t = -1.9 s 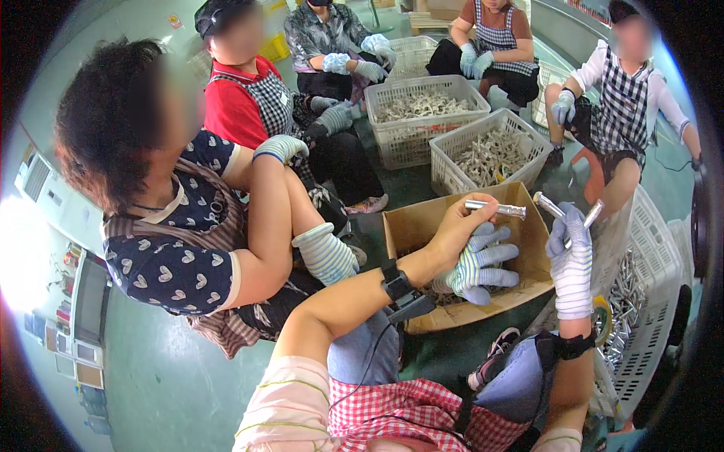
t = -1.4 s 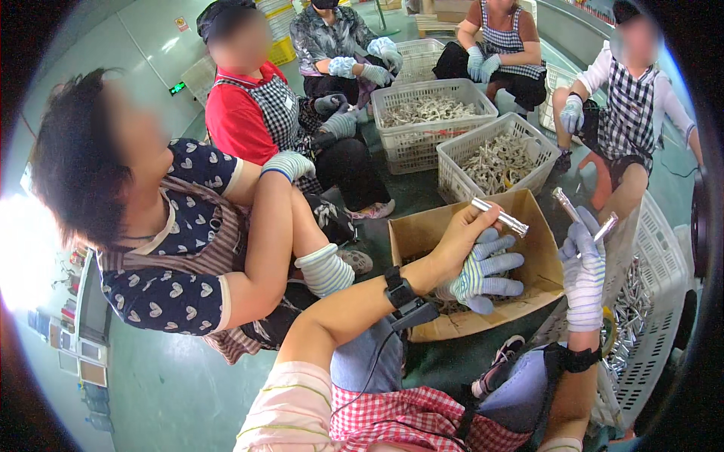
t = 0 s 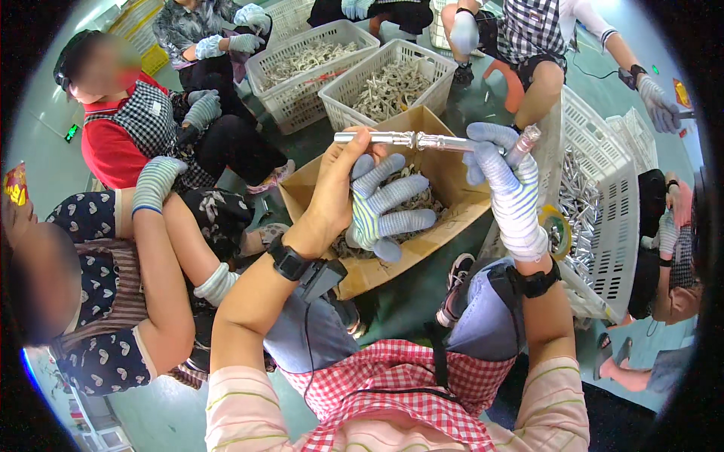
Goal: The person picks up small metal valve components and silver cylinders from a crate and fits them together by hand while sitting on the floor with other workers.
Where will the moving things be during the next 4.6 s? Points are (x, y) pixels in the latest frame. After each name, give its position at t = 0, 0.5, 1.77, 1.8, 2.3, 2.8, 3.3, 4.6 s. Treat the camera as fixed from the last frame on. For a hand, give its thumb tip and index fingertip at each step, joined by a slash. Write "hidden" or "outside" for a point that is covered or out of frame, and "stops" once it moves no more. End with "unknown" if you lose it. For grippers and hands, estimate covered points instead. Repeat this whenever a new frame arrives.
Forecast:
silver metal cylinder: (376, 138) (373, 145) (418, 159) (418, 159) (427, 166) (431, 181) (438, 185) (413, 194)
silver metal cylinder: (448, 142) (445, 151) (471, 145) (471, 145) (469, 149) (480, 148) (488, 146) (451, 191)
silver metal cylinder: (520, 148) (511, 160) (508, 141) (508, 142) (510, 138) (524, 144) hidden (467, 172)
loose striped work glove: (385, 207) (380, 213) (383, 237) (384, 237) (387, 250) (386, 262) (389, 269) (390, 280)
left hand: (364, 130)/(376, 144) (361, 140)/(372, 140) (396, 162)/(415, 167) (397, 162)/(416, 167) (402, 176)/(425, 181) (415, 175)/(434, 205) (424, 191)/(441, 211) (395, 169)/(395, 221)
right hand: (482, 146)/(473, 129) (475, 155)/(466, 140) (501, 132)/(477, 133) (502, 133)/(479, 133) (501, 136)/(480, 136) (511, 136)/(491, 129) (515, 136)/(496, 131) (466, 168)/(430, 179)

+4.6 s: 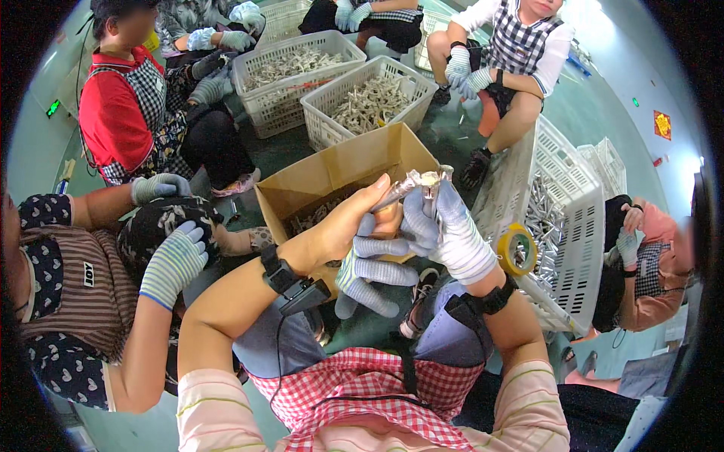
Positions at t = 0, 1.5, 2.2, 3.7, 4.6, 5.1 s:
silver metal cylinder: (395, 192) (394, 191) (396, 191) (395, 192) (394, 188) (403, 177)
silver metal cylinder: (429, 192) (435, 190) (439, 190) (428, 194) (435, 189) (449, 160)
silver metal cylinder: (445, 176) (448, 174) (451, 175) (447, 176) (448, 170) (492, 167)
loose striped work glove: (369, 271) (369, 273) (369, 274) (371, 272) (367, 270) (369, 243)
left hand: (381, 167)/(375, 217) (379, 169)/(370, 218) (379, 168)/(372, 219) (382, 171)/(370, 217) (378, 167)/(369, 215) (383, 166)/(393, 177)
right hand: (444, 172)/(410, 181) (450, 180)/(423, 204) (452, 180)/(433, 209) (444, 178)/(410, 201) (459, 176)/(425, 211) (466, 162)/(449, 158)

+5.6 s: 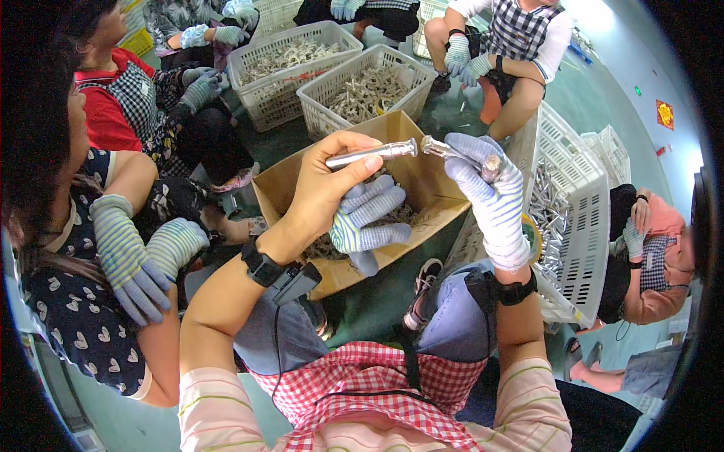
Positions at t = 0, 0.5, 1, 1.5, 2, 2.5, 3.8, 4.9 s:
silver metal cylinder: (372, 155) (372, 156) (370, 156) (380, 158) (393, 161) (401, 177) (364, 178) (374, 186)
silver metal cylinder: (446, 151) (439, 154) (434, 156) (443, 158) (434, 167) (438, 160) (393, 170) hidden
silver metal cylinder: (490, 168) (483, 179) (472, 182) (483, 169) (471, 170) (469, 166) (424, 171) (425, 147)
loose striped work glove: (364, 220) (363, 221) (359, 221) (363, 231) (366, 243) (374, 256) (377, 260) (389, 255)
left hand: (378, 160)/(375, 145) (381, 162)/(377, 147) (379, 159)/(376, 150) (379, 156)/(387, 166) (373, 158)/(392, 182) (384, 164)/(411, 199) (378, 184)/(376, 201) (374, 164)/(378, 189)
right hand: (451, 163)/(452, 142) (456, 164)/(453, 144) (448, 168)/(448, 143) (444, 168)/(444, 148) (435, 173)/(426, 167) (440, 168)/(422, 179) (408, 181)/(398, 210) (428, 157)/(402, 184)

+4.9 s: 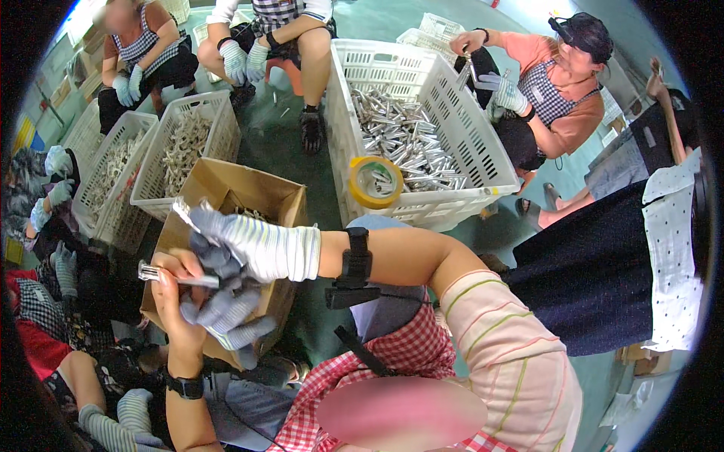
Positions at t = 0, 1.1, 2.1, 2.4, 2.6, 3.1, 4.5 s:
silver metal cylinder: (176, 277) (168, 263) (171, 266) (182, 264) (182, 262) (196, 260) (201, 266)
silver metal cylinder: (184, 212) (212, 236) (212, 192) (203, 186) (195, 203) (222, 195) (217, 203)
loose striped work glove: (232, 316) (218, 308) (209, 309) (183, 310) (176, 310) (171, 312) (183, 314)
left hand: (160, 264)/(185, 272) (184, 247)/(190, 228) (184, 249)/(178, 226) (180, 253)/(170, 228) (174, 260)/(168, 229) (186, 259)/(180, 230) (190, 264)/(186, 235)
right hand: (190, 220)/(194, 255) (201, 253)/(193, 243) (214, 183)/(215, 190) (217, 193)/(214, 182) (214, 202)/(206, 186) (218, 183)/(221, 172) (222, 166)/(217, 182)

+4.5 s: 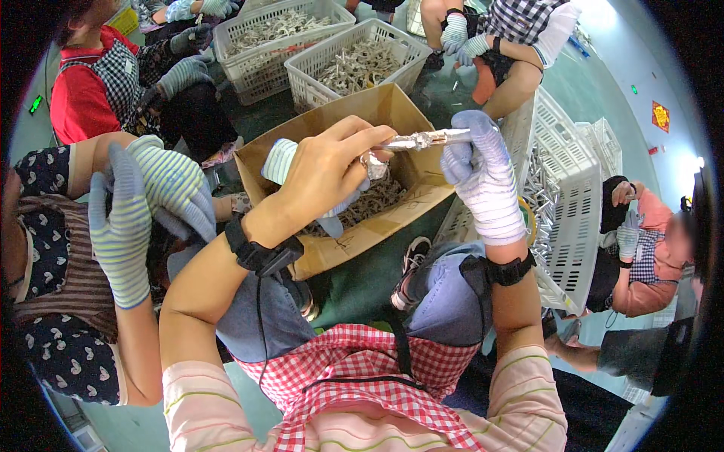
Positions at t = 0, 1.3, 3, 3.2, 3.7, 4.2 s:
silver metal cylinder: (374, 167) (352, 151) (368, 197) (369, 199) (368, 200) (364, 194)
silver metal cylinder: (396, 144) (382, 126) (409, 177) (411, 179) (413, 182) (407, 176)
silver metal cylinder: (448, 137) (417, 149) (444, 166) (446, 167) (449, 168) (455, 152)
loose striped work glove: (311, 190) (338, 203) (348, 229) stops
left hand: (362, 156)/(388, 131) (377, 143)/(376, 120) (404, 197)/(409, 171) (406, 198)/(411, 173) (407, 201)/(412, 176) (406, 196)/(408, 170)
right hand: (485, 119)/(460, 122) (433, 146)/(408, 138) (419, 180)/(412, 167) (417, 188)/(412, 172) (422, 189)/(412, 168) (429, 176)/(423, 166)

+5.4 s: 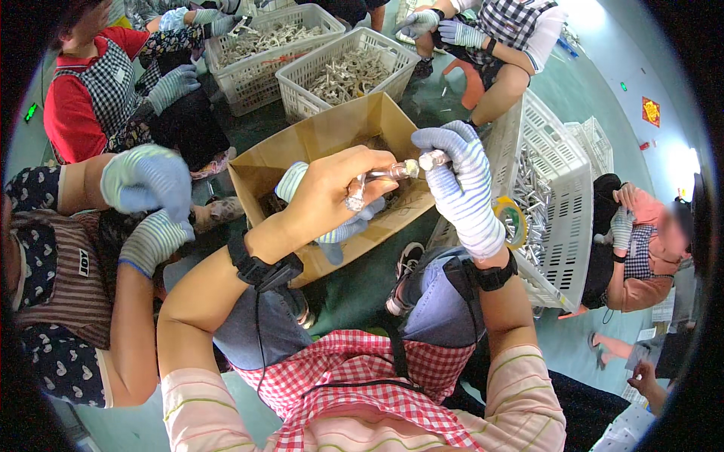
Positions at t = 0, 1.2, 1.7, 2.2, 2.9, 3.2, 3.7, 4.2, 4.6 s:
silver metal cylinder: (355, 194) (354, 193) (351, 192) (348, 194) (348, 193) (346, 195) (350, 195) (348, 194) (336, 178)
silver metal cylinder: (393, 172) (389, 165) (392, 164) (390, 165) (392, 166) (390, 167) (392, 170) (389, 167) (374, 148)
silver metal cylinder: (433, 159) (416, 157) (415, 156) (414, 156) (418, 156) (416, 154) (422, 146) (420, 147) (411, 142)
loose striped work glove: (336, 226) (341, 226) (345, 228) (345, 231) (347, 232) (345, 234) (347, 233) stops
left hand: (388, 184)/(390, 162) (390, 181)/(388, 158) (390, 182)/(391, 159) (389, 185)/(390, 161) (390, 186)/(394, 160) (388, 186)/(391, 161) (389, 186)/(393, 161) (389, 186)/(391, 162) (378, 169)/(377, 156)
right hand: (427, 160)/(422, 138) (401, 170)/(395, 154) (405, 172)/(396, 148) (411, 171)/(397, 145) (416, 173)/(399, 147) (415, 173)/(398, 144) (413, 169)/(397, 155) (409, 166)/(396, 158) (399, 164)/(389, 155)

